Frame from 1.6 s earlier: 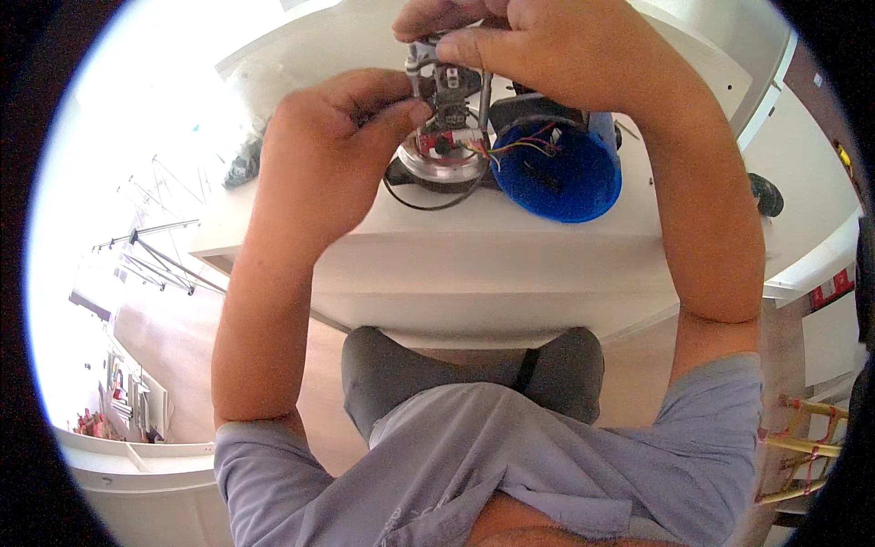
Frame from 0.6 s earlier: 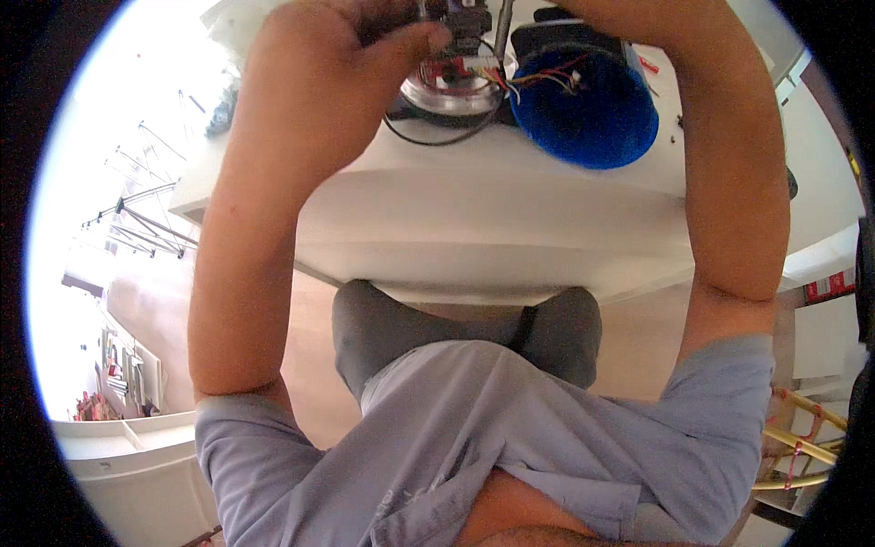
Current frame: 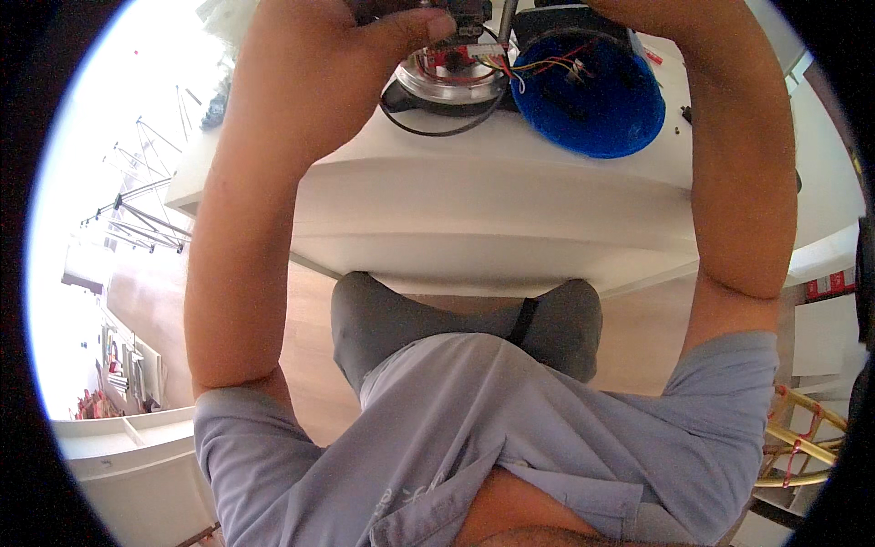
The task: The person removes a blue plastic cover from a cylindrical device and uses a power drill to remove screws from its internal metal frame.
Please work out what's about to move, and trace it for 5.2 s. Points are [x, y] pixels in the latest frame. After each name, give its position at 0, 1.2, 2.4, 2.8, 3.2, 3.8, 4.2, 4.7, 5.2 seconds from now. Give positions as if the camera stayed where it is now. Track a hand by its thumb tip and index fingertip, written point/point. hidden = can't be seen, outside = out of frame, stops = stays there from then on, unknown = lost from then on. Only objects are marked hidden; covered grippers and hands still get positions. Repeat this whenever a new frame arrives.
cylindrical metal-frame device (laser level mechanism): [453, 46] [456, 52] [450, 44] [465, 33] [457, 32] [471, 38] [468, 29] stops
left hand: [458, 36]/[436, 21] [447, 35]/[426, 19] [433, 28]/[415, 27] [436, 38]/[427, 30] [443, 43]/[425, 33] [460, 47]/[429, 37] [466, 48]/[427, 34] [460, 54]/[434, 42] [459, 40]/[430, 31]
right hand: outside outside outside [449, 224]/[441, 135] [425, 185]/[439, 100] [421, 178]/[444, 124] [432, 179]/[448, 148] [425, 177]/[448, 149] [430, 173]/[442, 164]

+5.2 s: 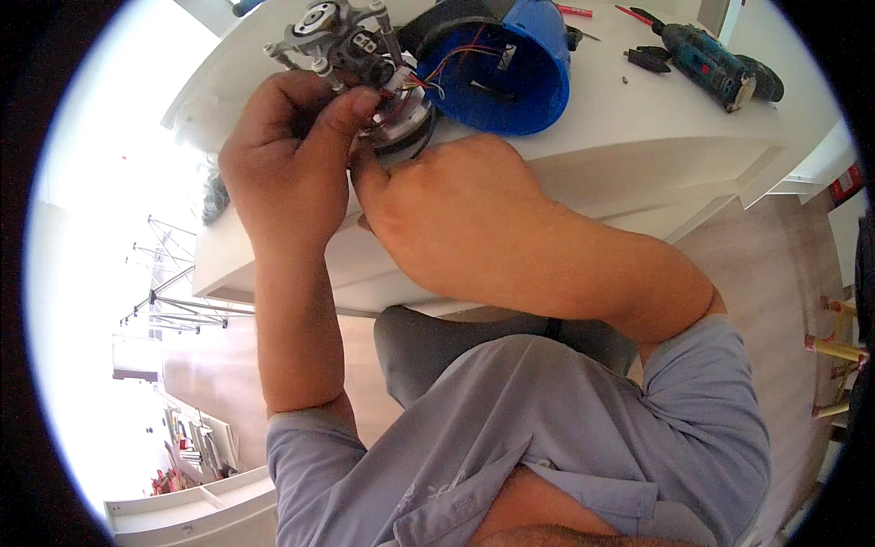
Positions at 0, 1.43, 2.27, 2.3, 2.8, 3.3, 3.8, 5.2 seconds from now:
left hand: [364, 92]/[338, 94] [369, 92]/[334, 91] [403, 80]/[374, 66] [402, 83]/[372, 68] [387, 95]/[358, 76] [368, 96]/[342, 78] [365, 104]/[328, 73] [375, 88]/[344, 83]
right hand: [388, 215]/[401, 201] [391, 220]/[402, 207] [397, 217]/[405, 194] [399, 216]/[406, 194] [398, 214]/[404, 188] [404, 217]/[411, 199] [397, 221]/[405, 201] [393, 230]/[400, 218]

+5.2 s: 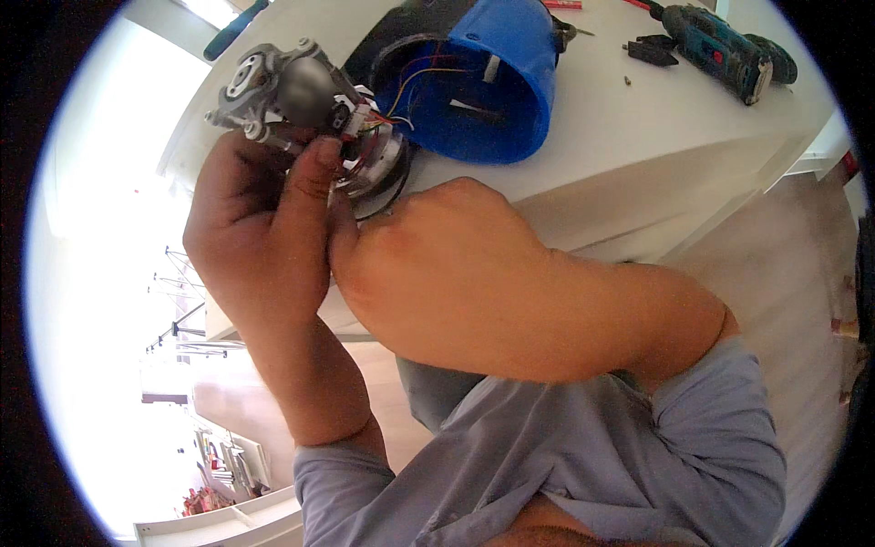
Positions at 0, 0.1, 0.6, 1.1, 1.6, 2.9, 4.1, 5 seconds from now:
left hand: [335, 135]/[301, 135] [323, 140]/[290, 137] [317, 137]/[287, 140] [322, 136]/[295, 146] [328, 127]/[294, 147] [346, 131]/[308, 138] [343, 141]/[298, 152] [351, 148]/[315, 152]
right hand: [380, 285]/[388, 268] [376, 285]/[383, 270] [374, 286]/[380, 268] [381, 283]/[383, 266] [382, 282]/[387, 263] [389, 287]/[395, 272] [387, 276]/[396, 249] [386, 277]/[398, 255]

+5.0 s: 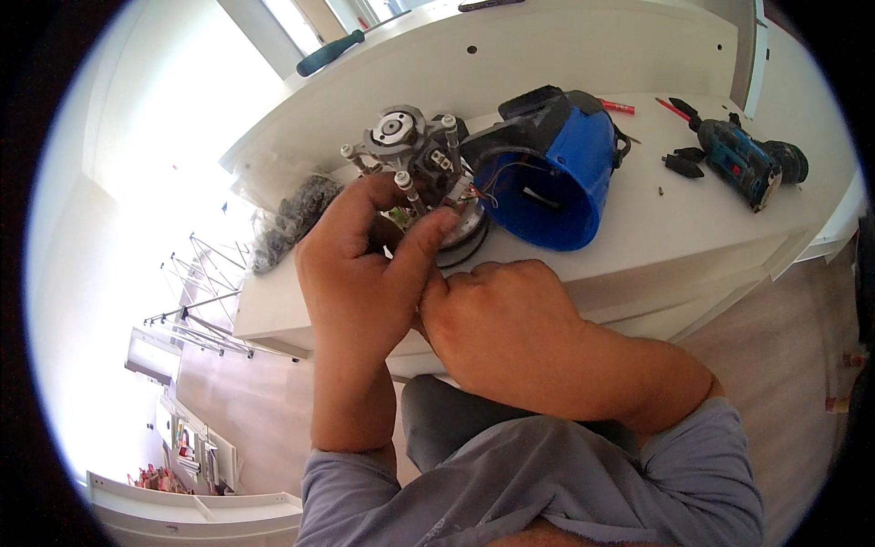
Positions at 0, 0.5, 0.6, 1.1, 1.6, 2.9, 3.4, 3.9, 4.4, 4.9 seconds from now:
cylindrical metal-frame device (laser level mechanism): [427, 183] [426, 177] [425, 179] [424, 180] [422, 181] [429, 185] [443, 182] [443, 182] [443, 182] [444, 200]
left hand: [438, 210]/[405, 205] [436, 201]/[398, 201] [435, 206]/[400, 199] [429, 199]/[400, 195] [429, 191]/[394, 200] [326, 153]/[332, 138] [369, 218]/[392, 119] [399, 289]/[418, 181] [409, 284]/[422, 147] [431, 259]/[421, 108]
right hand: [440, 320]/[455, 304] [442, 320]/[449, 300] [442, 320]/[449, 302] [434, 323]/[443, 303] [437, 320]/[445, 304] [439, 311]/[442, 243] [542, 216]/[534, 117] [521, 70]/[503, 37] [508, 121]/[491, 67] [497, 263]/[446, 129]

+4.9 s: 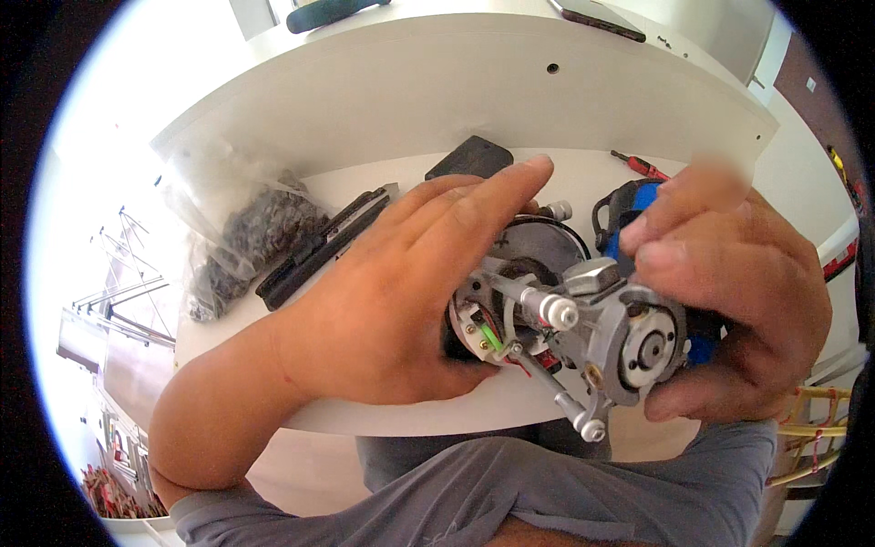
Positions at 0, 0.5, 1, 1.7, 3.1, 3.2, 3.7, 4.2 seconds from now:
cylindrical metal-frame device (laser level mechanism): [554, 317] [539, 297] [527, 277] [525, 286] [509, 267] [507, 266] [507, 262] [513, 249]
left hand: [480, 355]/[532, 156] [460, 339]/[511, 140] [472, 348]/[487, 157] [463, 343]/[506, 167] [457, 343]/[487, 166] [458, 345]/[487, 169] [460, 349]/[484, 179] [461, 353]/[475, 199]
right hand: [645, 433]/[649, 266] [734, 401]/[740, 267] [627, 360]/[635, 247] [638, 356]/[637, 318] [643, 306]/[665, 270] [645, 299]/[662, 271] [646, 293]/[662, 260] [648, 225]/[650, 206]

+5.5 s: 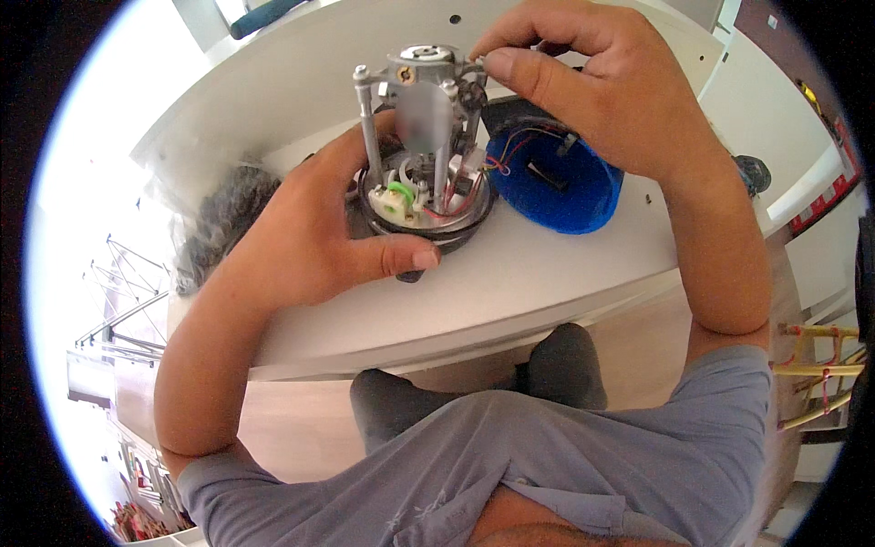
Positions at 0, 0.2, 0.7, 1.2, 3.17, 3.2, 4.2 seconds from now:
cylindrical metal-frame device (laser level mechanism): [425, 161] [427, 163] [429, 175] [432, 175] [428, 181] [428, 182] [410, 168]
left hand: [427, 267]/[388, 120] [423, 270]/[393, 124] [400, 279]/[396, 143] [384, 220]/[342, 113] [389, 190]/[364, 153] [386, 191]/[365, 150] [368, 153]/[353, 114]
right hand: [504, 70]/[499, 60] [504, 73]/[502, 64] [521, 106]/[512, 94] [524, 119]/[522, 100] [522, 125]/[528, 98] [521, 123]/[526, 97] [519, 107]/[486, 54]

